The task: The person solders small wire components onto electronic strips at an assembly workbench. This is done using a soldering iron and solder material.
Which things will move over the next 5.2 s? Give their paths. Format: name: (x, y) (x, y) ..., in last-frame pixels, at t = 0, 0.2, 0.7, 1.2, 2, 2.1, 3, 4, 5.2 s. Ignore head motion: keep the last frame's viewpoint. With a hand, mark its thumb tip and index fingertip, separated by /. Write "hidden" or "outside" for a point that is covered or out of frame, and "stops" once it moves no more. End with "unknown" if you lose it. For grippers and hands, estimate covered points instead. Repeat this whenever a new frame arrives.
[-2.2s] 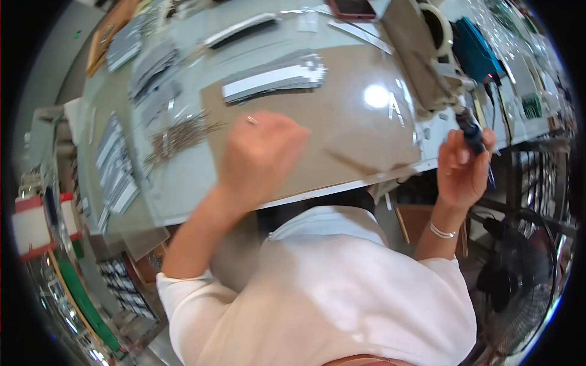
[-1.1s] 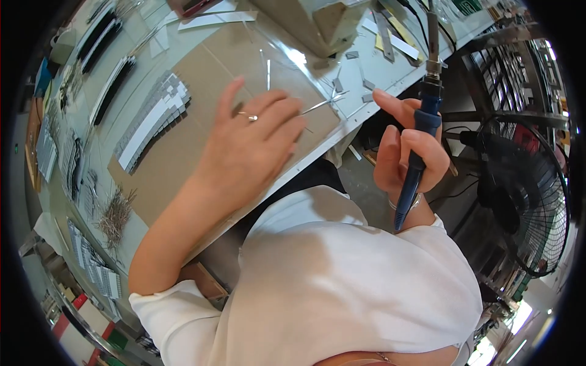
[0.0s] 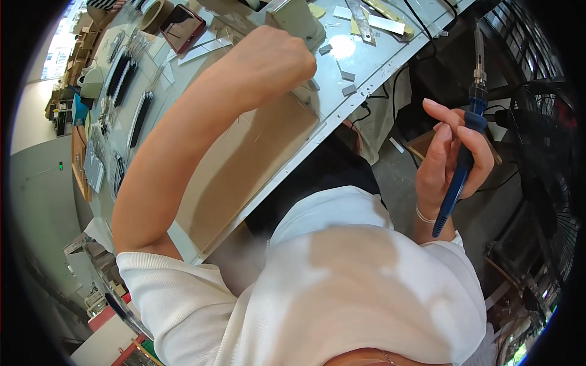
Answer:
blue soldering iron: (475, 119) (475, 120) (453, 100) (422, 85) (414, 104) (390, 94) (384, 70) (407, 69) (267, 61)
small bunch of silver ribbon wires: (243, 91) (244, 89) (247, 84) (231, 100) stops
left hand: (288, 75)/(285, 73) (283, 75)/(278, 77) (228, 96)/(220, 104) (244, 60)/(251, 50) (252, 64)/(251, 62) (245, 63)/(243, 62) (247, 58)/(242, 60) (215, 53)/(224, 46) (222, 216)/(218, 218)
right hand: (440, 130)/(462, 127) (441, 131)/(463, 129) (425, 118)/(444, 109) (395, 112)/(403, 98) (385, 110)/(384, 98) (368, 105)/(371, 92) (366, 92)/(368, 69) (379, 94)/(389, 82) (286, 73)/(276, 50)

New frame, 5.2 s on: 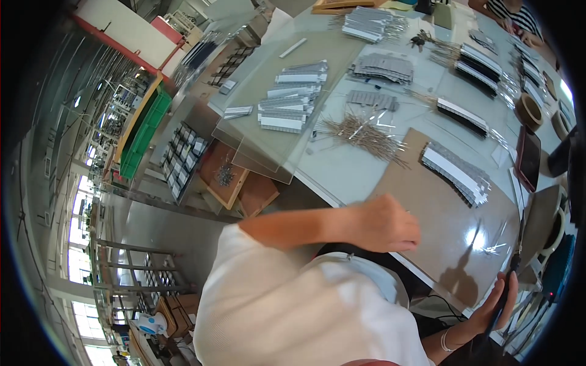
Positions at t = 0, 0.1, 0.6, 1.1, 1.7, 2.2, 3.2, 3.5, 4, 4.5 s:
blue soldering iron: (511, 270) (511, 264) (503, 251) (489, 277) (488, 259) (491, 266) (485, 263) (485, 259) (490, 315) (477, 318)
gray and white cell strip: (451, 170) (451, 170) (451, 170) (451, 170) (452, 186) (428, 224) (431, 222) (430, 222) (429, 222) (427, 237)
flat silver ribbon wire: hidden hidden hidden (477, 246) (476, 245) (476, 246) (466, 262) stops
left hand: (410, 248)/(406, 242) (395, 244)/(393, 240) (394, 269)/(391, 263) (432, 185)/(441, 179) (436, 190)/(457, 177) (414, 230)/(435, 220) (417, 250)/(433, 246) (414, 247)/(431, 241) (419, 246)/(439, 235) (420, 274)/(436, 257)
right hand: (503, 286)/(515, 274) (504, 282)/(515, 267) (489, 269)/(501, 260) (477, 278)/(480, 269) (469, 267)/(478, 251) (475, 272)/(483, 257) (469, 275)/(475, 260) (467, 270)/(475, 256) (486, 327)/(495, 316) (477, 329)/(487, 327)

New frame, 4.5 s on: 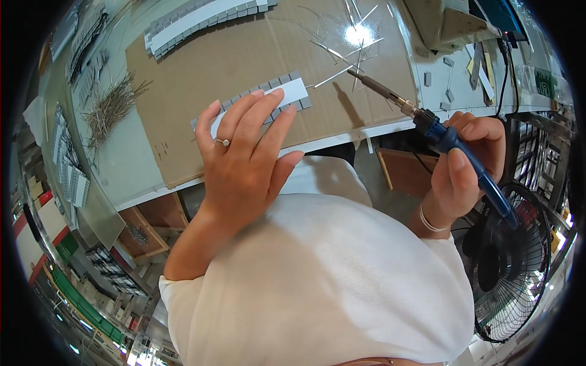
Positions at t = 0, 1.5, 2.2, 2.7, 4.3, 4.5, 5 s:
blue soldering iron: (440, 134) (402, 137) (455, 129) (477, 110) (338, 51) (324, 52) (336, 44)
gray and white cell strip: (252, 106) (257, 109) (258, 110) (263, 108) (241, 95) stops
left hand: (294, 149)/(288, 113) (300, 149)/(294, 114) (301, 149)/(298, 113) (282, 160)/(276, 116) (108, 116)/(100, 106) (105, 92)/(90, 78) (112, 85)/(104, 65)
right hand: (457, 154)/(468, 132) (411, 157)/(435, 140) (481, 146)/(486, 136) (483, 147)/(499, 122) (370, 77)/(386, 46) (351, 68)/(367, 43) (369, 55)/(378, 43)

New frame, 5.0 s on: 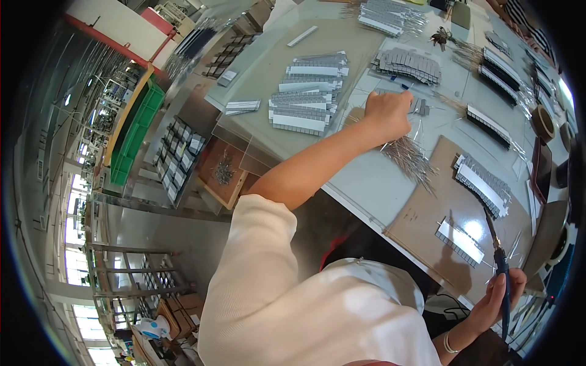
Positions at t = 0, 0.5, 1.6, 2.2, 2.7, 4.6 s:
blue soldering iron: (501, 259) hidden (504, 264) (500, 269) (498, 271) hidden
small bunch of thin wires: (403, 139) (408, 139) (402, 194) stops
left hand: (401, 121)/(407, 102) (408, 126)/(425, 103) (390, 206)/(405, 188) (391, 208)/(402, 192) (403, 199)/(409, 187) (396, 209)/(403, 194)

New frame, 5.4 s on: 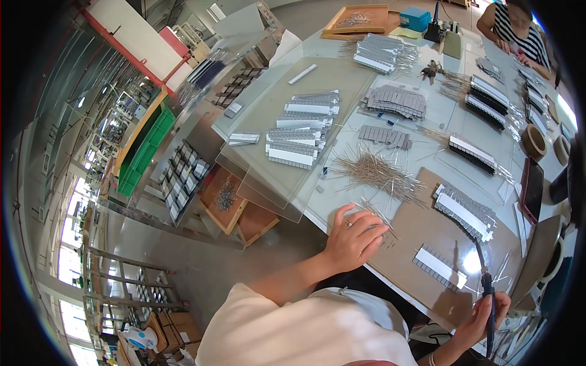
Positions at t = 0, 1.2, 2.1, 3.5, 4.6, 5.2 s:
blue soldering iron: (487, 285) (487, 286) (483, 295) (523, 276) (518, 276) (518, 293)
small bunch of thin wires: (377, 218) (387, 214) (390, 211) (364, 224) (365, 227) (379, 216)
left hand: (378, 237)/(385, 226) (379, 235)/(384, 224) (382, 233)/(386, 223) (364, 238)/(379, 225) (365, 240)/(381, 230) (372, 237)/(383, 218)
right hand: (493, 296)/(495, 294) (493, 293)/(495, 292) (485, 302)/(489, 303) (527, 284)/(519, 291) (521, 284)/(519, 287) (521, 300)/(523, 297)

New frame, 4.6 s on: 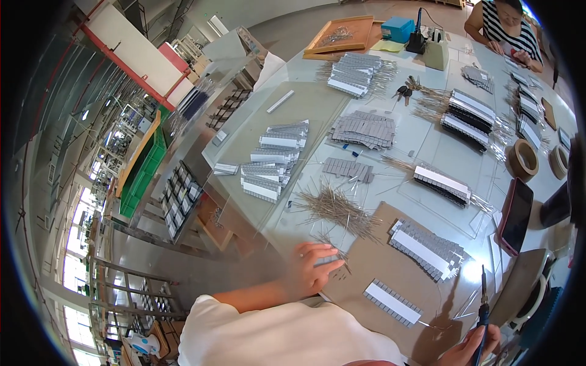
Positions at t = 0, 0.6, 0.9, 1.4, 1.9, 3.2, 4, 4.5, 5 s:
blue soldering iron: (483, 316) (483, 333) (470, 352) (446, 346) (436, 344) (441, 326) (435, 340) (419, 347) (397, 341)
small bunch of thin wires: (335, 253) (349, 243) (356, 238) stops
single thin wire: hidden hidden hidden hidden (354, 262) (356, 274) (335, 257) (355, 270) (363, 275)
left hand: (324, 270)/(339, 261) (331, 267)/(339, 252) (315, 245)/(315, 241) (330, 294)/(339, 279) (341, 288)/(353, 269) (342, 293)/(355, 272) (325, 268)/(323, 265) (342, 292)/(353, 274) (347, 293)/(362, 277)
right hand: (486, 325)/(484, 328) (484, 341)/(488, 337) (466, 361)/(472, 361) (444, 355)/(454, 353) (432, 351)/(449, 348) (441, 340)/(448, 337) (429, 350)/(442, 348) (413, 355)/(431, 353) (392, 348)/(410, 348)

